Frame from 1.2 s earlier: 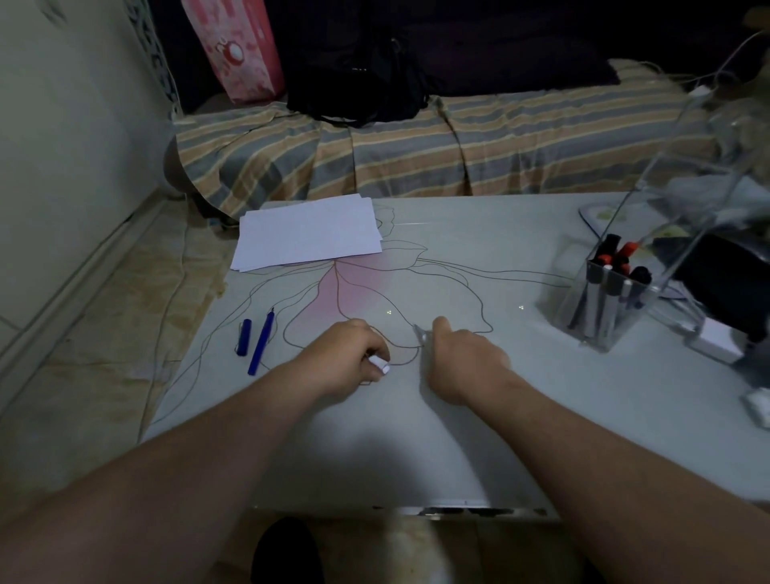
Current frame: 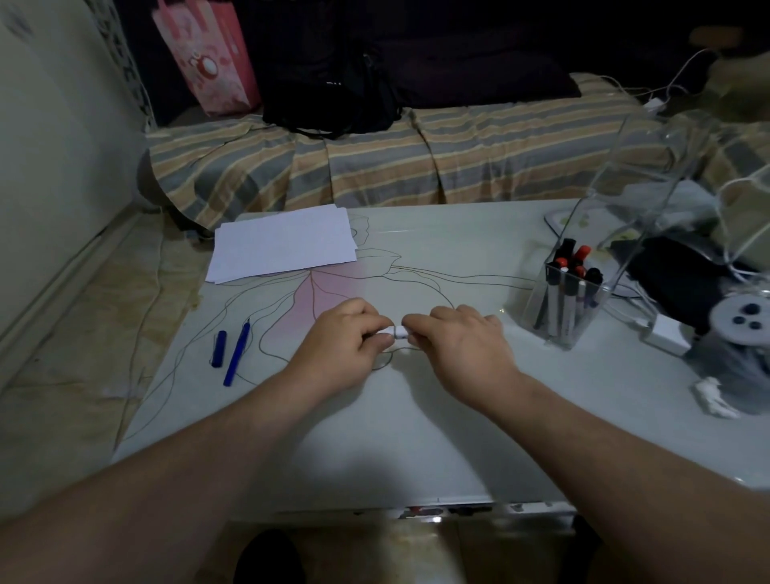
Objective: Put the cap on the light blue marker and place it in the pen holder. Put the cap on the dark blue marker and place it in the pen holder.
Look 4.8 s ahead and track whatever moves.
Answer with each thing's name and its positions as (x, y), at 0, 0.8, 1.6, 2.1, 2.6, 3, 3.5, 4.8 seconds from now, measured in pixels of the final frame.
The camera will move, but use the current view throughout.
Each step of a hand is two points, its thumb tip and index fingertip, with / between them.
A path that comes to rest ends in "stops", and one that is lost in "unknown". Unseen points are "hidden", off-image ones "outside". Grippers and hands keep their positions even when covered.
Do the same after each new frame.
light blue marker with white barrel: (410, 334) (489, 286) (598, 289) (591, 298) stops
light blue marker cap: (386, 332) (479, 248) (554, 263) (596, 271) stops
dark blue marker: (237, 354) (237, 354) (237, 354) (237, 354) (261, 357) (392, 383) (443, 380) (446, 356)
dark blue marker cap: (219, 349) (219, 349) (219, 349) (219, 349) (310, 352) (386, 354) (379, 347) (387, 358)
left hand: (388, 334)/(395, 331) (493, 260)/(477, 270) (563, 318)/(584, 305) (373, 299)/(381, 285) (270, 356)/(275, 348) (389, 365)/(396, 338) (382, 361)/(390, 349) (389, 370)/(393, 359)
right hand: (412, 331)/(415, 332) (481, 281)/(481, 282) (604, 263)/(602, 267) (461, 307)/(442, 284) (383, 367)/(359, 354) (401, 383)/(400, 381) (450, 373)/(444, 367) (429, 352)/(427, 351)

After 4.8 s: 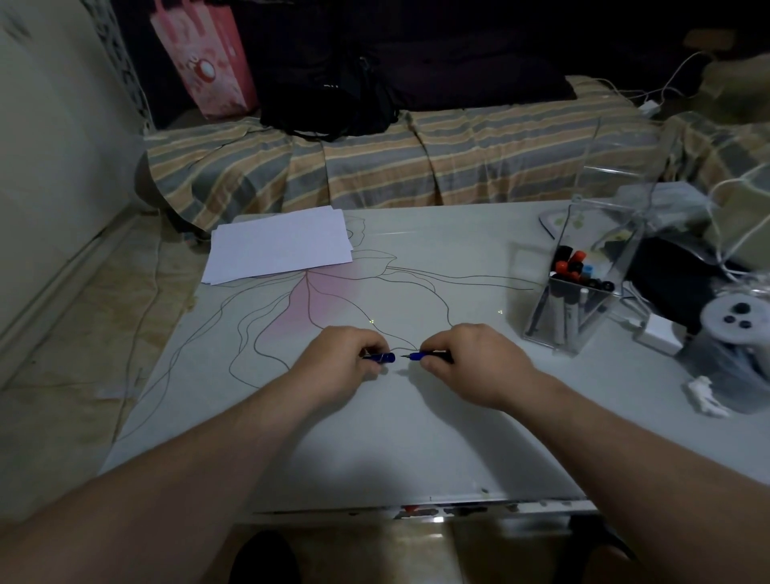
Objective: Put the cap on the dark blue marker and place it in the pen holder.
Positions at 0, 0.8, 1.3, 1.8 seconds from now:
dark blue marker: (438, 355) (447, 342) (612, 232) (604, 291)
dark blue marker cap: (380, 358) (427, 342) (633, 185) (609, 263)
left hand: (382, 370)/(387, 358) (426, 343)/(426, 340) (568, 265)/(557, 192) (535, 341)/(549, 294)
right hand: (422, 352)/(420, 351) (426, 348)/(430, 339) (595, 222)/(628, 169) (604, 267)/(602, 266)

